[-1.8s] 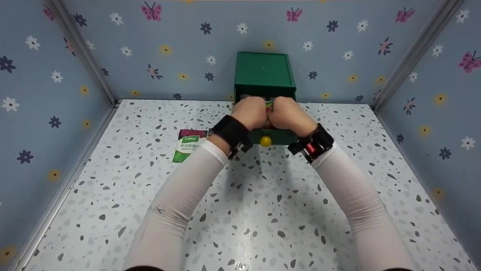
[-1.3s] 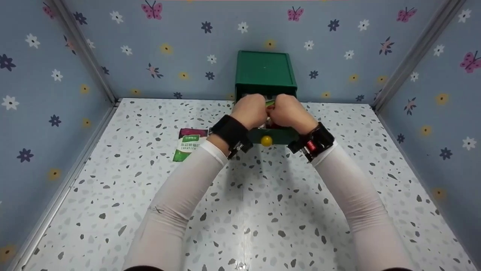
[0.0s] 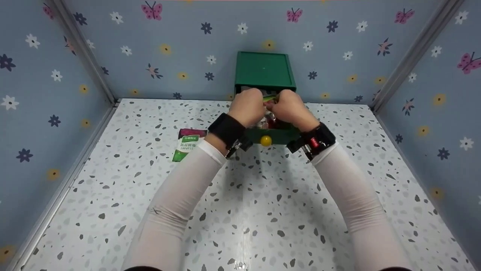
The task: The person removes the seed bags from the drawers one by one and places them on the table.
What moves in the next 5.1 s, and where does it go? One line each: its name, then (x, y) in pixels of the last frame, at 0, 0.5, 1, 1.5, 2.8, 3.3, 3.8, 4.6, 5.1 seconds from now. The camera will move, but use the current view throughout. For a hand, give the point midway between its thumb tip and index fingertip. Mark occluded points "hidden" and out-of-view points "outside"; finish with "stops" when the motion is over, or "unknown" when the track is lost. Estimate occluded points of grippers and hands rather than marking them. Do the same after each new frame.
multicolored flower seed bag: (267, 113) (262, 110) (262, 108) (259, 109) (251, 109) (243, 109) (231, 109) (209, 108) (194, 107)
left hand: (256, 105) (245, 100) (239, 97) (237, 98) (230, 97) (221, 98) (208, 97) (186, 99) (172, 98)
right hand: (268, 104) (271, 101) (269, 102) (270, 104) (264, 99) (257, 98) (245, 98) (220, 98) (207, 98)

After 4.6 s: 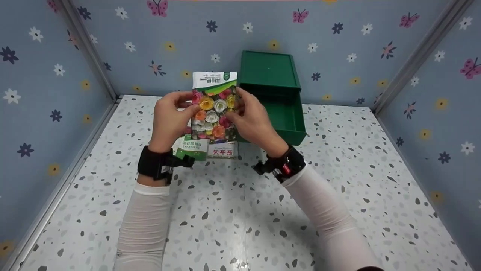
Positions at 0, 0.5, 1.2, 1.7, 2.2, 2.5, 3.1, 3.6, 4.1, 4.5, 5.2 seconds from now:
multicolored flower seed bag: (214, 106) (198, 106) (186, 107) (185, 116) (185, 123) (182, 128) (178, 135) (172, 139) (165, 140) stops
left hand: (191, 97) (177, 96) (164, 96) (164, 104) (165, 111) (164, 117) (162, 125) (156, 129) (147, 129) (144, 130) (143, 129)
right hand: (226, 96) (212, 97) (198, 100) (193, 107) (195, 115) (191, 122) (185, 132) (182, 138) (175, 141) (172, 144) (173, 145)

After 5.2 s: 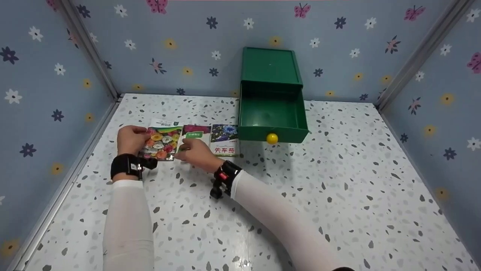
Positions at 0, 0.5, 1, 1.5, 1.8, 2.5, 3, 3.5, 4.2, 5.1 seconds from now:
left hand: (144, 128) (144, 130) (147, 132) (147, 126) (159, 116) (184, 101) (204, 97) (227, 83) (241, 78) (241, 77)
right hand: (174, 144) (175, 143) (178, 142) (182, 141) (188, 140) (199, 140) (226, 134) (243, 137) (257, 142) (264, 133)

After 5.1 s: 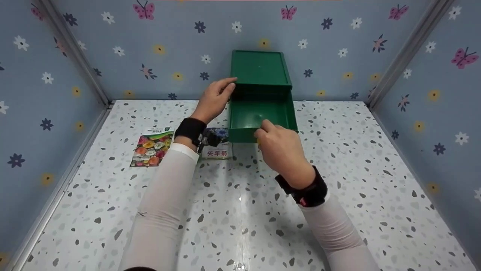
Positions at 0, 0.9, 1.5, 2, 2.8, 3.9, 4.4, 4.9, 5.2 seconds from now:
green drawer with yellow knob: (262, 117) (261, 110) (261, 101) (260, 97) stops
right hand: (254, 135) (254, 117) (253, 104) (253, 97) (253, 92) (257, 110) (251, 111) stops

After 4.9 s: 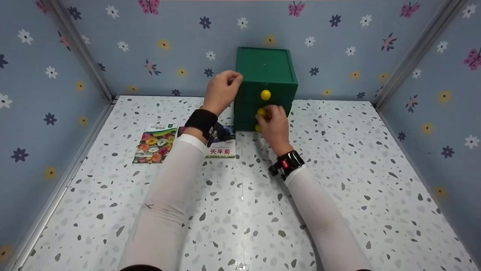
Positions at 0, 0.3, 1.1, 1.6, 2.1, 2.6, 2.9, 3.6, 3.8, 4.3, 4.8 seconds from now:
green drawer with yellow knob: (262, 112) (262, 112) (261, 114) (261, 117) (261, 121) (261, 125) (261, 128) (262, 131) stops
right hand: (255, 109) (255, 110) (256, 114) (256, 121) (259, 129) (257, 136) (256, 140) (258, 147) (259, 149) (262, 152) (263, 154)

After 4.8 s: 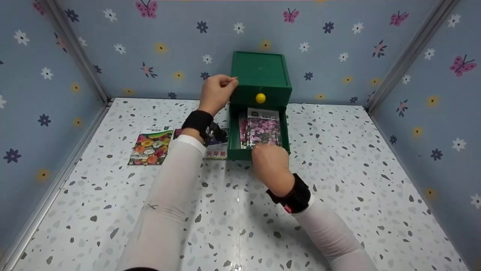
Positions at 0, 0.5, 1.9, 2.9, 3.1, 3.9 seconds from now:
green drawer with yellow knob: (258, 136) (258, 137) (256, 152) stops
left hand: (232, 78) (232, 77) (245, 104) (245, 129) stops
right hand: (259, 156) (259, 158) (264, 129) (257, 133) (255, 133) (253, 131)

